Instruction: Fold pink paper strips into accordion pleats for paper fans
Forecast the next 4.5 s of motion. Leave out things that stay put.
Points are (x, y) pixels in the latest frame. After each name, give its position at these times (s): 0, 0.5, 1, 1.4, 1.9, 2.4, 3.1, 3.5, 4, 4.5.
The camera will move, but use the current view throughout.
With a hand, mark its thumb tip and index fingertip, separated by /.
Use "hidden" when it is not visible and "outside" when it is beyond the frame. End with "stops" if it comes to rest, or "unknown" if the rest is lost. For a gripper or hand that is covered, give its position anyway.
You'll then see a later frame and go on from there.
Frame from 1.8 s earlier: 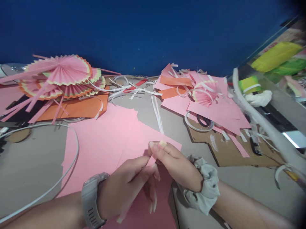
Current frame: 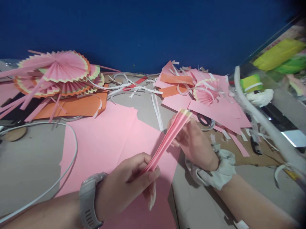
pleated pink paper with yellow edges: (162, 148) (153, 152) (153, 146) (152, 156) (149, 150) (148, 154) (157, 152) (151, 162) stops
left hand: (158, 170)/(155, 179) (148, 157)/(159, 170) (147, 156)/(151, 169) (148, 158)/(148, 170) (151, 162)/(149, 170) (154, 166)/(153, 171) (143, 153)/(146, 164) (142, 159)/(150, 160) (154, 166)/(148, 168) (150, 162)/(147, 169)
right hand: (188, 117)/(174, 127) (150, 150)/(154, 154) (156, 139)/(156, 148) (152, 145)/(151, 153) (148, 160)/(154, 161) (147, 154)/(155, 156) (166, 129)/(166, 138) (151, 149)/(159, 156) (150, 155)/(155, 159) (156, 148)/(161, 156)

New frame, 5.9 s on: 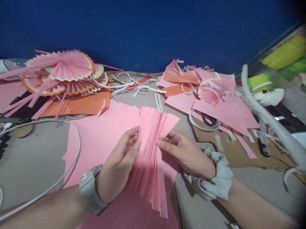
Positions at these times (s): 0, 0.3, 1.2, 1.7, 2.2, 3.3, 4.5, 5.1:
pleated pink paper with yellow edges: (151, 157) (148, 156) (154, 148) (156, 142) (158, 139) (158, 148) (160, 147) (151, 135)
left hand: (140, 142)/(142, 128) (135, 140)/(139, 126) (156, 172)/(160, 149) (158, 166)/(157, 143) (147, 145)/(151, 145) (142, 142)/(143, 153) unknown
right hand: (157, 141)/(159, 142) (156, 142)/(154, 140) (175, 123)/(175, 133) (169, 128)/(166, 134) (163, 135)/(167, 148) (165, 136)/(159, 139) (187, 148)/(181, 150) (165, 151)/(159, 153)

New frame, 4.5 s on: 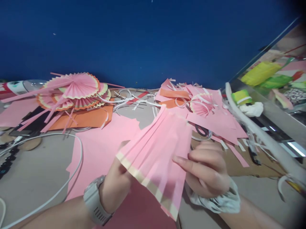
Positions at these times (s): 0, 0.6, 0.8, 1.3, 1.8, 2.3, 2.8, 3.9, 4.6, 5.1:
pleated pink paper with yellow edges: (158, 156) (150, 145) (151, 145) (152, 139) (151, 140) (147, 143) stops
right hand: (181, 157)/(175, 158) (162, 160)/(158, 162) (161, 158)/(156, 161) (160, 156)/(155, 157) (162, 152)/(156, 154) (156, 152)/(157, 153) (154, 159)/(150, 156) (158, 156)/(161, 157) (170, 152)/(173, 156) (172, 151)/(170, 153)

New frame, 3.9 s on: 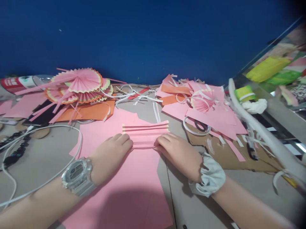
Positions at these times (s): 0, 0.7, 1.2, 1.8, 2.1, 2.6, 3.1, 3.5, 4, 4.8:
pleated pink paper with yellow edges: (145, 136) (147, 136) (147, 135) (147, 138) (154, 165) (146, 175) (149, 171) (151, 174) (156, 152) (165, 151)
left hand: (132, 148)/(130, 150) (128, 144)/(127, 149) (129, 142)/(131, 140) (131, 147)/(135, 141) (132, 150)/(131, 154) (139, 161)/(139, 160) (146, 152)/(138, 157) (138, 156)/(139, 162) (135, 138)/(135, 141) (160, 145)/(163, 154)
right hand: (156, 147)/(159, 149) (168, 144)/(171, 148) (169, 143)/(168, 146) (169, 147)/(166, 147) (173, 145)/(171, 148) (157, 158)/(157, 162) (165, 152)/(170, 158) (169, 154)/(168, 159) (180, 138)/(180, 140) (172, 164)/(168, 162)

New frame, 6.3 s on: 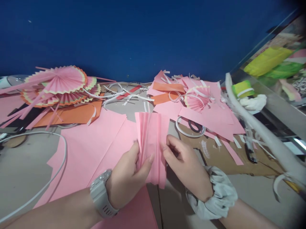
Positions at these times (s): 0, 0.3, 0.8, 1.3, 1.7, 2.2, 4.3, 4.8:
pleated pink paper with yellow edges: (152, 148) (150, 150) (149, 151) (150, 153) (150, 153) (148, 148) (155, 152) (156, 154)
left hand: (153, 154)/(150, 154) (154, 154)/(144, 166) (156, 155)/(152, 165) (155, 155)/(140, 168) (155, 154)/(149, 167) (153, 150)/(160, 160) (152, 157)/(153, 166) (152, 154)/(155, 186)
right hand: (163, 145)/(171, 156) (160, 146)/(171, 157) (160, 148)/(171, 159) (161, 151)/(170, 160) (161, 152)/(170, 159) (162, 152)/(168, 158) (157, 155)/(152, 149) (155, 154)/(150, 144)

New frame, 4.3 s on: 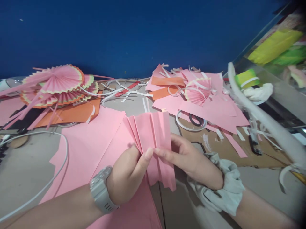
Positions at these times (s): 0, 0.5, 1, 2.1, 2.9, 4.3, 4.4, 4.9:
pleated pink paper with yellow edges: (154, 148) (155, 149) (156, 147) (159, 154) (161, 153) (158, 149) stops
left hand: (151, 152)/(153, 161) (151, 149)/(155, 181) (154, 147)/(154, 161) (151, 145)/(153, 144) (155, 157)/(159, 134) (150, 149)/(145, 165) (150, 149)/(146, 165) (150, 144)/(142, 158)
right hand: (156, 150)/(151, 145) (154, 149)/(149, 140) (158, 141)/(153, 133) (160, 143)/(149, 135) (162, 151)/(151, 137) (157, 152)/(147, 139) (156, 152)/(147, 138) (158, 152)/(148, 141)

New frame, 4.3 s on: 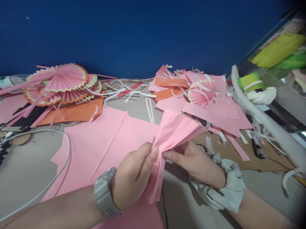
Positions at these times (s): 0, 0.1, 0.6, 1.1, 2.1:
pleated pink paper with yellow edges: (162, 149) (162, 149) (161, 150) (161, 155) (168, 167)
left hand: (155, 150)/(149, 165) (155, 150)/(150, 165) (154, 144)/(147, 159) (157, 142)/(147, 156) (158, 142)/(154, 157)
right hand: (162, 153)/(152, 140) (161, 153)/(151, 139) (163, 153)/(153, 141) (163, 151)/(159, 142) (164, 141)/(156, 133)

